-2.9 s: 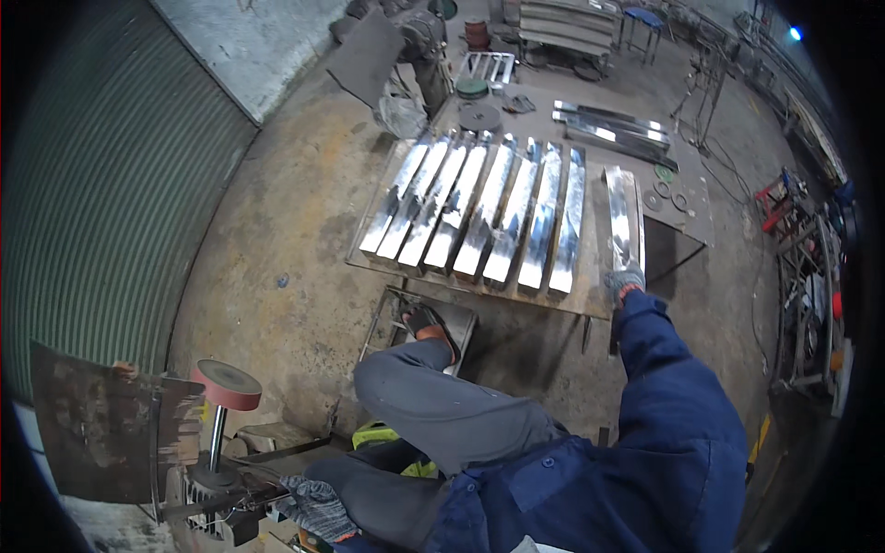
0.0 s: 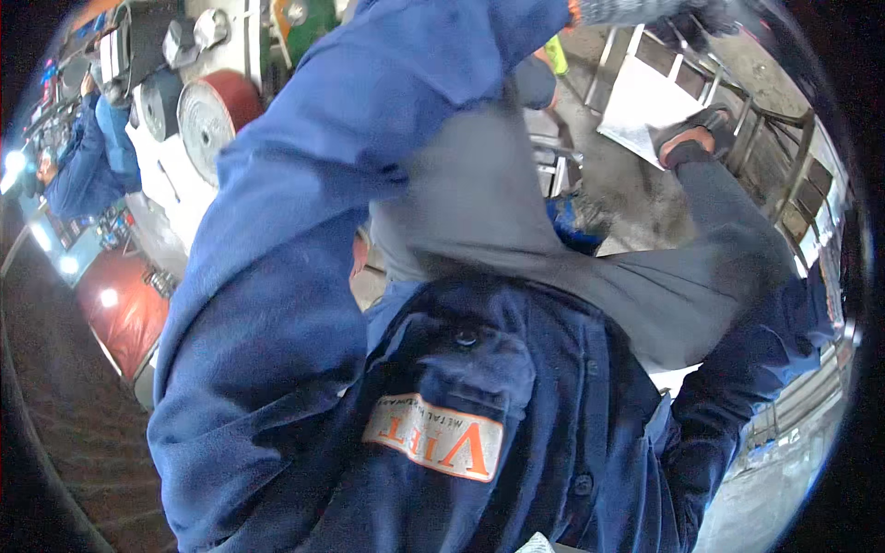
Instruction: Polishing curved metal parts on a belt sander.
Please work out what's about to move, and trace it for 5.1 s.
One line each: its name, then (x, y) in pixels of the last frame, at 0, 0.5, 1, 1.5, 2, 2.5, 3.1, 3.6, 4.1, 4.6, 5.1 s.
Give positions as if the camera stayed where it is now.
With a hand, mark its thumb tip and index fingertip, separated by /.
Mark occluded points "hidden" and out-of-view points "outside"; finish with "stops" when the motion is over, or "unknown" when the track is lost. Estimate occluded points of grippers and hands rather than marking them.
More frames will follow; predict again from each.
shiny steel bar with bent ends: (830, 263) hidden hidden hidden hidden hidden hidden (824, 210) hidden hidden hidden
left hand: (703, 17)/(711, 32) outside/(718, 21) outside outside outside outside outside (717, 139)/(771, 44) (691, 18)/(702, 13) outside outside

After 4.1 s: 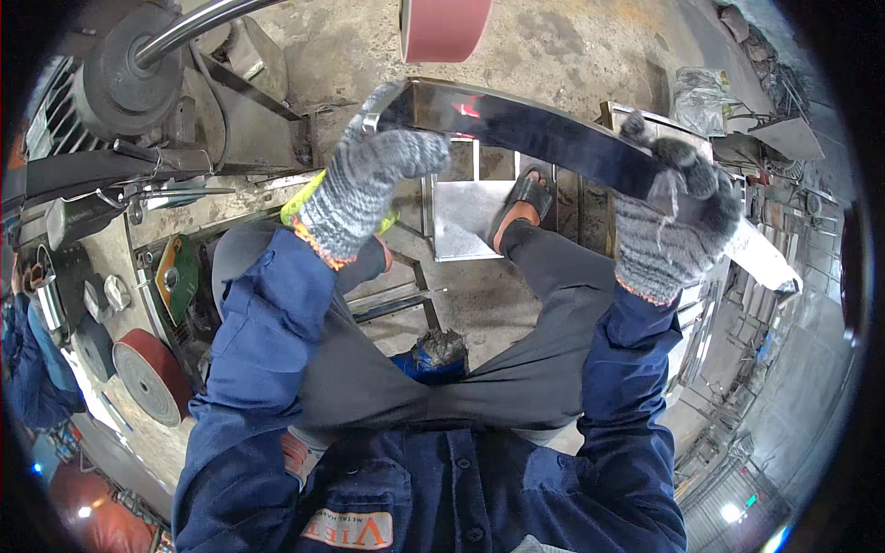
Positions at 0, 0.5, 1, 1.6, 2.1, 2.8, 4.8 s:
shiny steel bar with bent ends: (604, 156) (605, 141) (597, 140) (604, 144) (599, 155) (610, 149) (614, 160)
left hand: (424, 165)/(434, 148) (397, 112)/(430, 130) (360, 109)/(411, 126) (382, 112)/(416, 121) (398, 143)/(415, 134) (378, 120)/(418, 131) (395, 139)/(419, 126)
right hand: (731, 200)/(722, 195) (729, 183)/(706, 162) (723, 179)/(703, 166) (727, 187)/(705, 157) (724, 190)/(705, 163) (734, 197)/(714, 167) (744, 203)/(731, 200)

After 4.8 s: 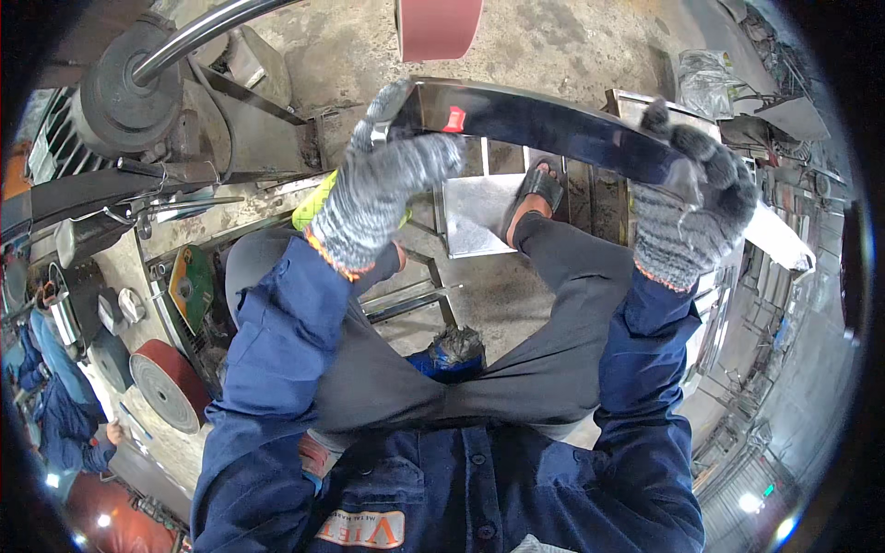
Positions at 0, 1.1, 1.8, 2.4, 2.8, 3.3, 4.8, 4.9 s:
shiny steel bar with bent ends: (622, 149) (615, 138) (624, 215) (671, 296) (650, 256) (650, 275) (660, 249) (660, 257)
left hand: (400, 140)/(424, 125) (392, 117)/(425, 124) (461, 294)/(461, 217) (564, 491)/(530, 327) (527, 450)/(456, 304) (548, 433)/(466, 313) (463, 259)/(424, 199) (455, 248)/(417, 193)
right hand: (755, 189)/(742, 186) (731, 168)/(713, 154) (774, 189)/(761, 154) (760, 188)/(762, 144) (758, 185)/(760, 137) (760, 182)/(760, 131) (768, 291)/(778, 171) (767, 317)/(783, 180)

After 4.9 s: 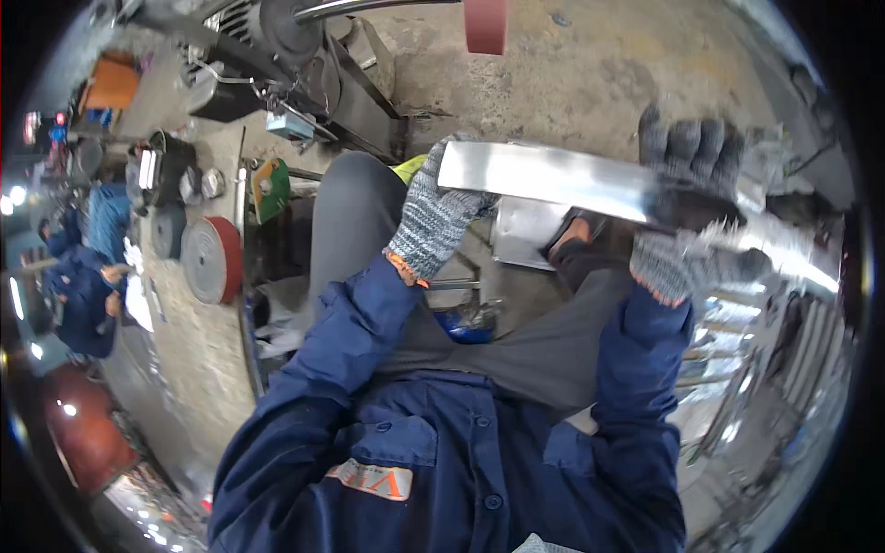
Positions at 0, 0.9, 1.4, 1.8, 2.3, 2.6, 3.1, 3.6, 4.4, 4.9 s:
shiny steel bar with bent ends: (639, 194) (520, 222) (556, 180) (573, 178) (569, 168) (563, 170) (612, 176) (647, 172) (635, 185) (637, 194)
left hand: (485, 181)/(467, 141) (348, 142)/(349, 105) (426, 191)/(404, 116) (420, 203)/(421, 125) (416, 187)/(426, 134) (425, 202)/(424, 130) (494, 252)/(468, 166) (484, 297)/(484, 254) (487, 234)/(427, 150) (523, 217)/(503, 129)
right hand: (761, 277)/(742, 124) (580, 245)/(583, 210) (726, 246)/(658, 141) (749, 225)/(681, 147) (736, 204)/(672, 151) (727, 172)/(653, 128) (710, 141)/(674, 107) (742, 182)/(728, 139) (767, 195)/(747, 172) (771, 218)/(745, 193)

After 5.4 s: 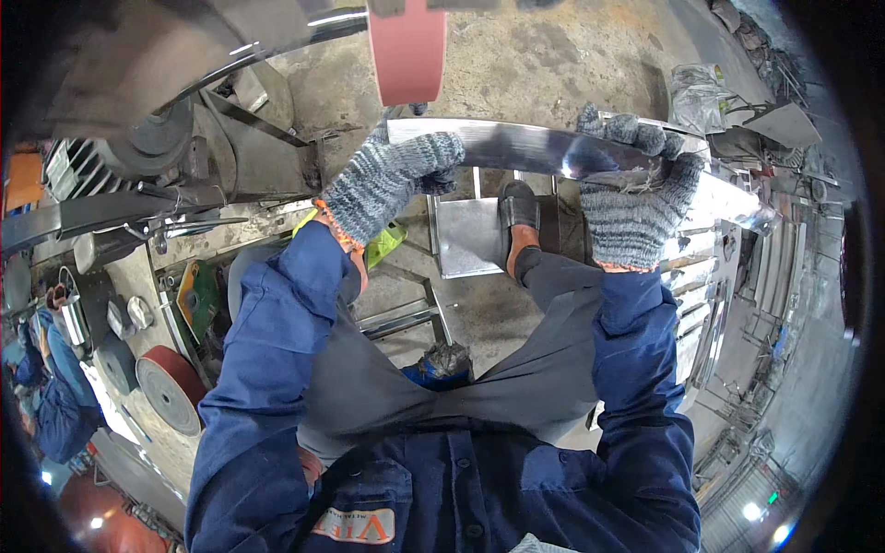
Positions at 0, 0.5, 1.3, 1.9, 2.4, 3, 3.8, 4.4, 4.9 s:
shiny steel bar with bent ends: (588, 153) (569, 140) (566, 143) (572, 144) (571, 151) (569, 142) (586, 273) (576, 158) (571, 141)
left hand: (446, 142)/(449, 140) (455, 157)/(461, 141) (441, 133)/(444, 126) (452, 155)/(456, 143) (479, 140)/(476, 119) (435, 137)/(442, 128) (479, 310)/(471, 171) (446, 152)/(453, 137) (441, 125)/(451, 127)
right hand: (695, 157)/(675, 148) (690, 149)/(676, 146) (683, 146)/(662, 144) (692, 156)/(674, 154) (685, 156)/(669, 151) (688, 157)/(665, 146) (742, 244)/(738, 285) (710, 175)/(681, 150) (700, 162)/(672, 138)

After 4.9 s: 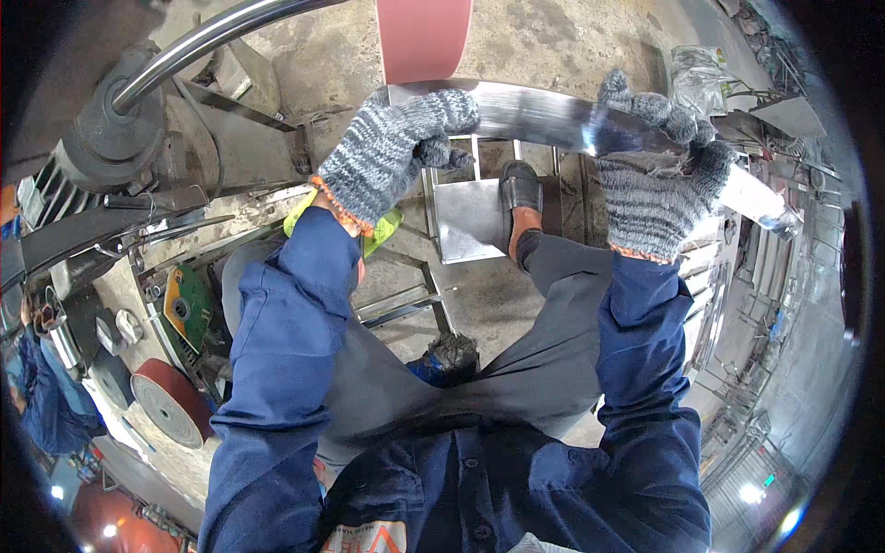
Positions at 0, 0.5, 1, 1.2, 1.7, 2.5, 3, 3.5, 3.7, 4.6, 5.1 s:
shiny steel bar with bent ends: (595, 127) (599, 133) (595, 154) (610, 275) (584, 401) (559, 395) (571, 320) (617, 353) (644, 427) (654, 368) (645, 343)
left hand: (450, 107)/(460, 108) (464, 121)/(466, 122) (443, 150)/(445, 134) (498, 259)/(466, 123) (503, 354)/(558, 202) (419, 345)/(361, 209) (319, 262)/(316, 198) (431, 344)/(441, 311) (505, 424)/(526, 394) (233, 325)/(295, 290) (222, 287)/(292, 246)
right hand: (724, 156)/(698, 130) (706, 149)/(686, 142) (716, 174)/(695, 150) (689, 288)/(672, 280) (619, 439)/(624, 440) (571, 385)/(574, 357) (498, 380)/(508, 352) (664, 408)/(665, 391) (676, 426)/(681, 412) (655, 372)/(649, 360) (640, 336)/(629, 340)

